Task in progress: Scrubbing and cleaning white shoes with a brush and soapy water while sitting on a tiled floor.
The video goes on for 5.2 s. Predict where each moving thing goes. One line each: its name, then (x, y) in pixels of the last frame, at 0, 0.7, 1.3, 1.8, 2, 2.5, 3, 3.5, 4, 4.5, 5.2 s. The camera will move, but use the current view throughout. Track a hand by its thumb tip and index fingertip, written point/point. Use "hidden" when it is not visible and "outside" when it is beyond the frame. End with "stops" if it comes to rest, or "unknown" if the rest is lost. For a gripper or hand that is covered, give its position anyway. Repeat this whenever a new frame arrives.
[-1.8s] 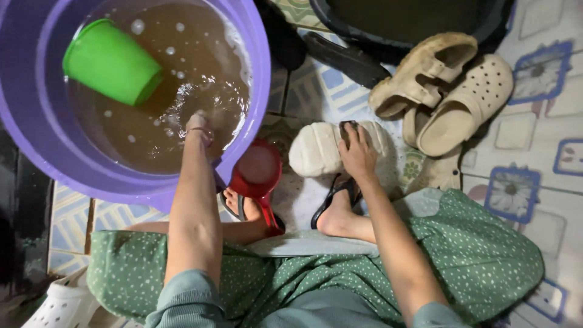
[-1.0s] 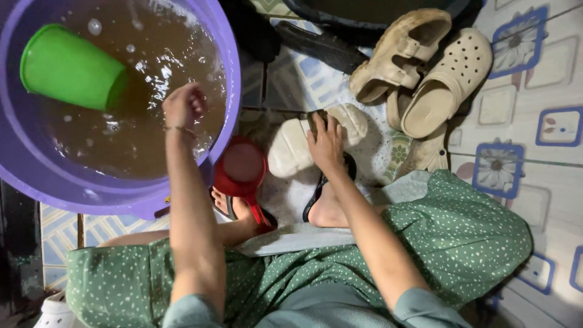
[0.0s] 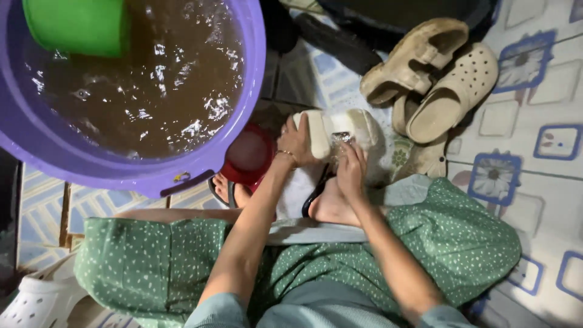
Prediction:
small dark scrub brush: (341, 142) (347, 130) (333, 111) (337, 104) (349, 138) (356, 154) (341, 104) (340, 103) (337, 141) (349, 142) (349, 139)
left hand: (320, 162)/(303, 110) (324, 162)/(305, 112) (325, 166)/(306, 117) (323, 165)/(306, 117) (323, 164)/(305, 116) (324, 166)/(306, 117) (327, 166)/(305, 118) (331, 167)/(308, 120) (329, 160)/(301, 117) (331, 162)/(304, 119) (333, 164)/(304, 121)
right hand: (341, 154)/(343, 140) (331, 144)/(342, 128) (327, 118)/(334, 102) (331, 115)/(337, 99) (344, 151)/(347, 133) (352, 164)/(353, 143) (337, 118)/(337, 101) (336, 115)/(336, 98) (342, 148)/(349, 136) (344, 149)/(351, 133) (345, 144)/(345, 134)

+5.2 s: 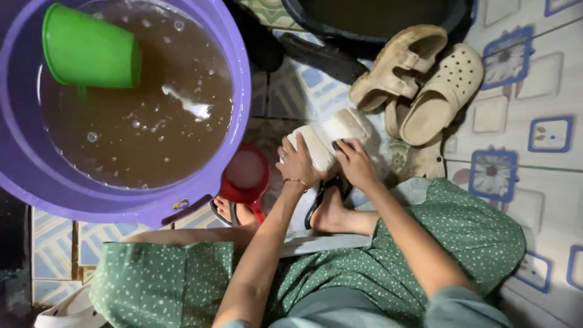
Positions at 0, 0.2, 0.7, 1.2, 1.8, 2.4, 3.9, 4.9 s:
white clog shoe: (328, 140) (328, 141) (325, 146) (325, 145) (326, 147) (334, 137) (314, 142) (308, 146)
small dark scrub brush: (341, 147) (325, 126) (340, 120) (344, 135) (364, 128) (380, 123) (342, 126) (307, 161)
left hand: (328, 173)/(295, 134) (330, 177)/(296, 134) (319, 180)/(293, 137) (325, 180)/(301, 138) (335, 187)/(298, 156) (303, 166)/(296, 132) (325, 164)/(324, 142) (296, 153)/(312, 153)
right hand: (338, 152)/(337, 141) (320, 130)/(319, 121) (335, 130)/(334, 115) (341, 142)/(342, 124) (249, 182)/(240, 173) (376, 126)/(382, 113) (336, 129)/(337, 119) (312, 167)/(309, 152)

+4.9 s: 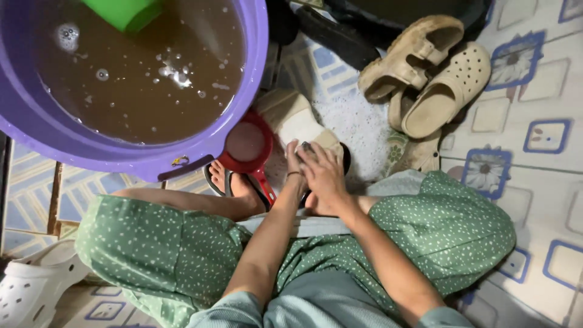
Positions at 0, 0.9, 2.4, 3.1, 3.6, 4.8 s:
white clog shoe: (308, 135) (300, 128) (310, 108) (314, 105) (351, 74) (317, 106)
small dark scrub brush: (307, 149) (325, 136) (356, 134) (346, 150) (292, 152) (357, 144)
left hand: (295, 140)/(311, 142) (300, 139)/(310, 139) (308, 122)/(325, 114) (300, 118)/(321, 107) (320, 87)/(355, 83) (300, 114)/(316, 107)
right hand: (311, 157)/(310, 140) (320, 146)/(318, 132) (339, 142)/(338, 124) (335, 160)/(338, 143) (296, 159)/(297, 145) (349, 147)/(357, 133)

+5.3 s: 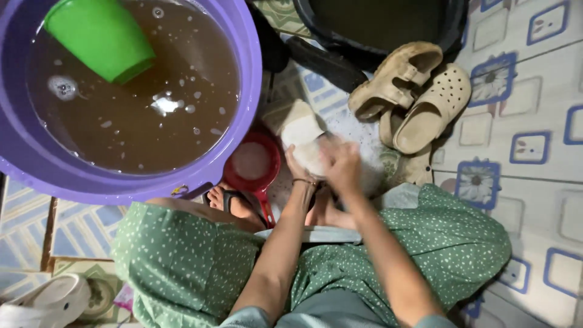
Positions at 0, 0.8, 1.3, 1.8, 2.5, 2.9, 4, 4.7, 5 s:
white clog shoe: (305, 138) (308, 144) (310, 143) (307, 142) (321, 142) (309, 139) (308, 135) (304, 134) (303, 137)
small dark scrub brush: (326, 142) (342, 157) (310, 157) (311, 147) (296, 156) (301, 156) (306, 160) (320, 159) (342, 155)
left hand: (292, 146)/(307, 135) (292, 144)/(312, 142) (291, 151)/(304, 149) (288, 146)/(305, 144) (296, 154)/(309, 155) (291, 147)/(307, 143) (288, 135)/(305, 132) (285, 131)/(302, 126) (282, 134)/(304, 130)
right hand: (320, 158)/(317, 144) (331, 172)/(325, 159) (311, 171)/(305, 160) (310, 159)/(304, 147) (307, 163)/(301, 152) (305, 170)/(297, 158) (311, 176)/(307, 163) (326, 169)/(324, 156) (335, 163)/(334, 149)

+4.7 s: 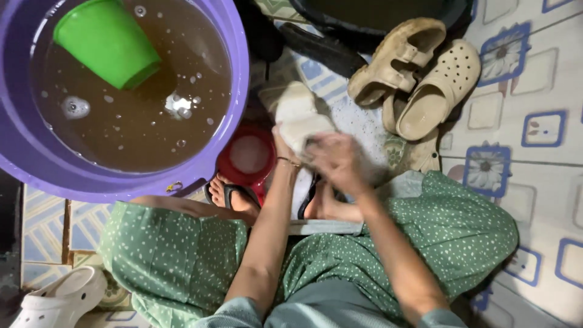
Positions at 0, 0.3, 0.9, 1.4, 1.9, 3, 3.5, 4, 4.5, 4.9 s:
white clog shoe: (303, 122) (302, 125) (307, 124) (303, 129) (303, 127) (304, 124) (298, 133) (298, 125) (308, 127) (311, 128)
small dark scrub brush: (315, 147) (338, 141) (281, 150) (311, 143) (299, 145) (284, 126) (300, 128) (318, 135) (343, 139) (337, 134)
left hand: (284, 120)/(301, 114) (281, 123)/(303, 118) (285, 129)/(310, 133) (286, 131)/(304, 124) (285, 133)/(302, 126) (282, 131)/(294, 125) (278, 139)/(293, 134) (277, 132)/(293, 123) (308, 134)/(316, 126) (295, 132)/(311, 132)
right hand: (322, 157)/(319, 143) (331, 149)/(329, 135) (287, 166)/(278, 155) (313, 155)/(306, 143) (299, 160)/(293, 147) (283, 138)/(279, 128) (299, 138)/(295, 127) (314, 145)/(313, 134) (345, 133)/(348, 121) (335, 133)/(337, 122)

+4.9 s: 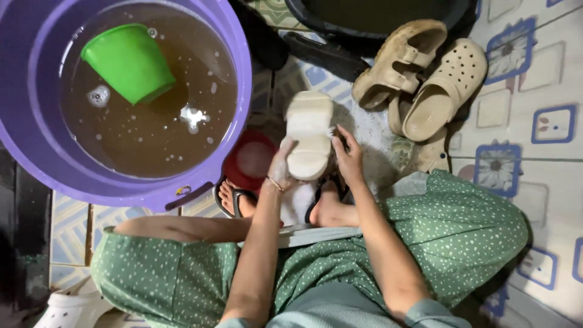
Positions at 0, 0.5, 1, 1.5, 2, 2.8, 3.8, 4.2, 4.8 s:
white clog shoe: (309, 135) (297, 139) (295, 133) (286, 104) (307, 132) (304, 135) (301, 120) (303, 118) (306, 119)
small dark scrub brush: (336, 139) (314, 130) (291, 149) (358, 122) (349, 130) (311, 99) (296, 145) (298, 147) (315, 126)
left hand: (292, 139)/(310, 139) (277, 150)/(294, 140) (270, 148)/(286, 141) (304, 138)/(277, 124) (313, 151)/(305, 144) (298, 132)/(307, 132) (293, 150)/(281, 142) (296, 163)/(286, 149) (302, 157)/(292, 148)
right hand: (334, 139)/(336, 127) (309, 134)/(309, 121) (294, 158)/(287, 146) (358, 118)/(363, 107) (347, 124)/(349, 117) (306, 112)/(303, 99) (302, 159)/(295, 143) (300, 166)/(295, 147) (314, 144)/(311, 129)

